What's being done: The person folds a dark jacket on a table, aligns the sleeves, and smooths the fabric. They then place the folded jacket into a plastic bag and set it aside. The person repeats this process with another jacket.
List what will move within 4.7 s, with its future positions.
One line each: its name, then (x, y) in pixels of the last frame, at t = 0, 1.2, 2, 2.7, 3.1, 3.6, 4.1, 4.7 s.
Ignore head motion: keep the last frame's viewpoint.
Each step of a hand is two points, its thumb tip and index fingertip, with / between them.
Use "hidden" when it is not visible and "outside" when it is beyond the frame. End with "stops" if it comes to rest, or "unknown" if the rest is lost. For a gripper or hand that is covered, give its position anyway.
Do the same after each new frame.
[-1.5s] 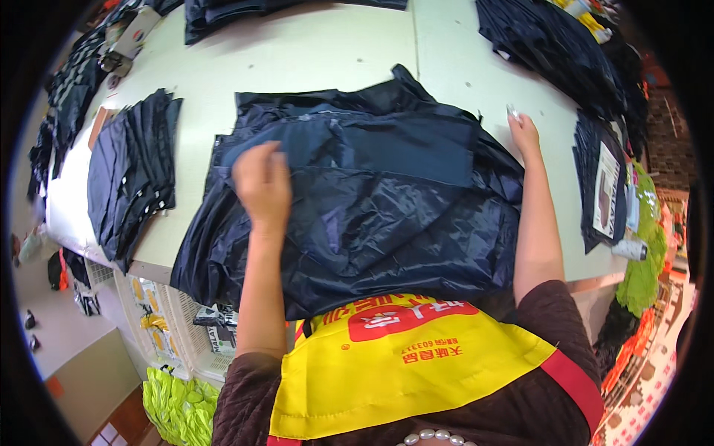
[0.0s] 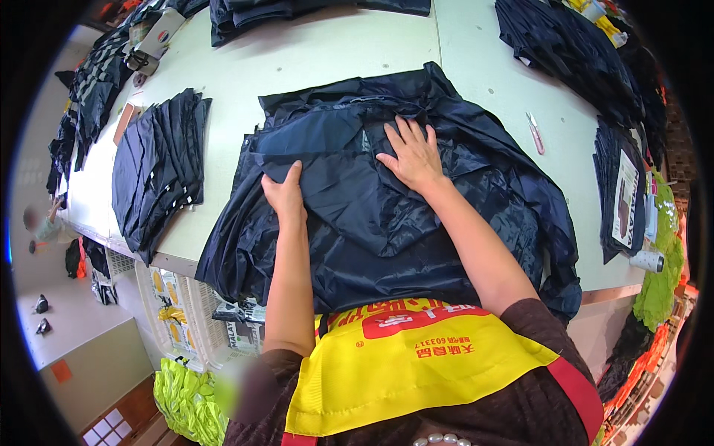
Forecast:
dark navy jacket: (385, 206) (397, 217) (394, 216) (396, 211) (392, 204) (391, 199) (392, 187) (387, 183)
left hand: (295, 164)/(278, 163) (365, 250)/(370, 213) (363, 199)/(362, 182) (380, 192)/(378, 177) (378, 171)/(374, 160) (382, 154)/(377, 144) (378, 144)/(377, 131) (373, 121)/(371, 105)
right hand: (384, 154)/(393, 125) (426, 225)/(422, 213) (392, 205)/(385, 178) (393, 188)/(388, 177) (395, 171)/(392, 163) (393, 153)/(391, 145) (393, 138)/(394, 135) (384, 110)/(386, 109)

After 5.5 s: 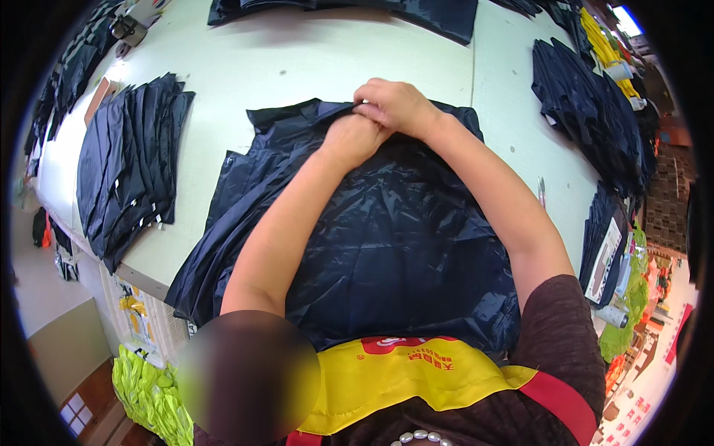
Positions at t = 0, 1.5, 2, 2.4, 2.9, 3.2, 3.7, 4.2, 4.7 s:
dark navy jacket: (385, 229) (406, 229) (416, 229) (415, 230) (416, 232) (417, 230) (409, 229) stops
left hand: (392, 129)/(382, 129) (428, 129)/(418, 126) (443, 141)/(442, 126) (442, 131)/(440, 124) (450, 129)/(441, 122) (457, 125)/(445, 121) (467, 125)/(462, 123) (433, 108)/(428, 107) (402, 107)/(397, 112)
right hand: (361, 110)/(361, 104) (438, 104)/(438, 104) (453, 125)/(454, 124) (468, 123)/(465, 112) (466, 125)/(459, 118) (463, 125)/(460, 117) (469, 125)/(466, 118) (462, 115)/(459, 108) (466, 120)/(471, 120)

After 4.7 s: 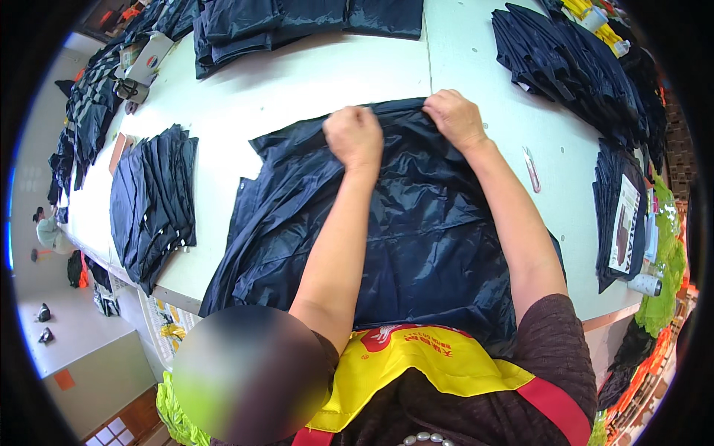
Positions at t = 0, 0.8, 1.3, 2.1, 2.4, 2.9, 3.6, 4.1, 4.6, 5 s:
dark navy jacket: (390, 223) (369, 228) (353, 236) (365, 230) (405, 225) (429, 229) (400, 245) (404, 322) (390, 275) (388, 196)
small thread snips: (531, 169) (529, 166) (288, 159) (403, 123) (526, 159) (512, 199) (534, 227) (593, 344) (527, 332) (464, 317)
left hand: (363, 113)/(361, 119) (270, 191)/(259, 189) (269, 192)/(261, 186) (267, 186)/(247, 176) (365, 113)/(348, 95) (446, 106)/(445, 99) (261, 263)/(234, 237) (231, 371)/(208, 358) (92, 99)/(74, 95) (247, 255)/(236, 235)
right hand: (427, 110)/(433, 109) (529, 168)/(533, 172) (331, 155)/(332, 140) (415, 127)/(425, 129) (522, 163)/(523, 174) (494, 191)/(502, 187) (509, 229)/(524, 227) (550, 345)/(566, 333) unknown

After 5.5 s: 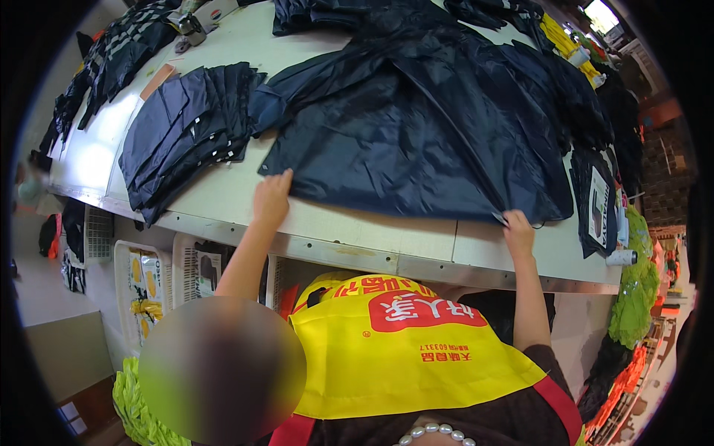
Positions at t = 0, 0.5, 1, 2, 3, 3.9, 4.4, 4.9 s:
dark navy jacket: (418, 128) (421, 152) (446, 151) (449, 161) (464, 161) stops
small thread snips: (501, 220) (493, 196) (474, 146) (405, 188) (447, 210) (459, 217) (455, 215) (495, 200)
left hand: (282, 191)/(289, 172) (269, 138)/(245, 136) (356, 174)/(352, 160) (377, 205)/(375, 186) (428, 203)/(425, 208) (431, 196)/(439, 213) (432, 195)/(437, 211) (429, 193)/(438, 205)
right hand: (507, 224)/(505, 215) (508, 227)/(509, 226) (454, 148)/(447, 141) (397, 199)/(398, 198) (442, 216)/(447, 211) (463, 230)/(469, 211) (457, 229)/(464, 210) (471, 226)/(475, 205)

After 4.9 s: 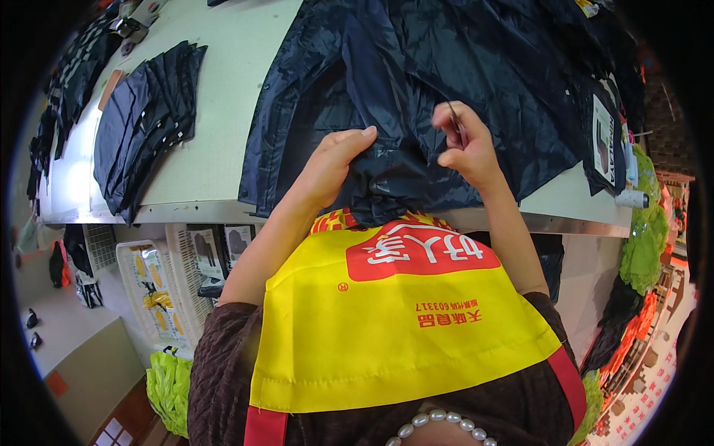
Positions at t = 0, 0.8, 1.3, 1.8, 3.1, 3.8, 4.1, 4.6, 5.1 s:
dark navy jacket: (413, 89) (373, 97) (337, 115) (344, 113) (350, 89) (367, 123) (380, 101) (398, 90) (359, 104)
small thread snips: (457, 126) (468, 101) (346, 157) (288, 225) (297, 155) (502, 164) (543, 171) (551, 44) (465, 152)
left hand: (369, 129)/(385, 141) (427, 172)/(418, 157) (287, 176)/(272, 169) (233, 220)/(236, 219) (269, 188)/(272, 174) (133, 174)/(125, 179) (377, 191)/(370, 152) (362, 161)/(352, 144) (368, 137)/(371, 127)
right hand: (429, 162)/(433, 135) (450, 107)/(452, 102) (354, 171)/(359, 163) (291, 221)/(288, 214) (284, 181)/(285, 183) (490, 195)/(481, 192) (533, 166)/(526, 164) (533, 44)/(534, 47) (468, 157)/(463, 141)

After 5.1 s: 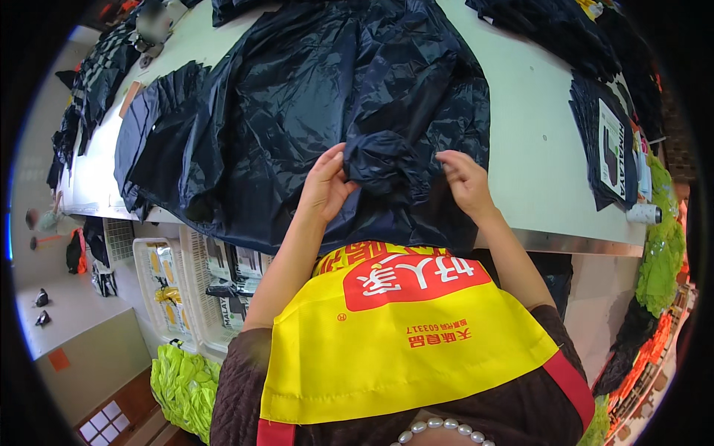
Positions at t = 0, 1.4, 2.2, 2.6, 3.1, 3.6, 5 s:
dark navy jacket: (329, 123) (339, 129) (341, 129) (349, 129) (345, 132) (346, 139) (296, 145)
small thread snips: (440, 165) (437, 154) (430, 170) (436, 178) (441, 187) (453, 171) (566, 165)
left hand: (337, 154)/(344, 144) (381, 192)/(392, 164) (382, 176)/(400, 178) (374, 185)/(396, 176) (388, 188)/(387, 184) (367, 236)/(384, 184) (197, 293)/(192, 279)
right hand: (443, 170)/(436, 154) (423, 162)/(416, 171) (400, 188)/(404, 173) (425, 183)/(418, 178) (411, 201)/(414, 193) (426, 178)/(428, 181) (554, 168)/(570, 163)

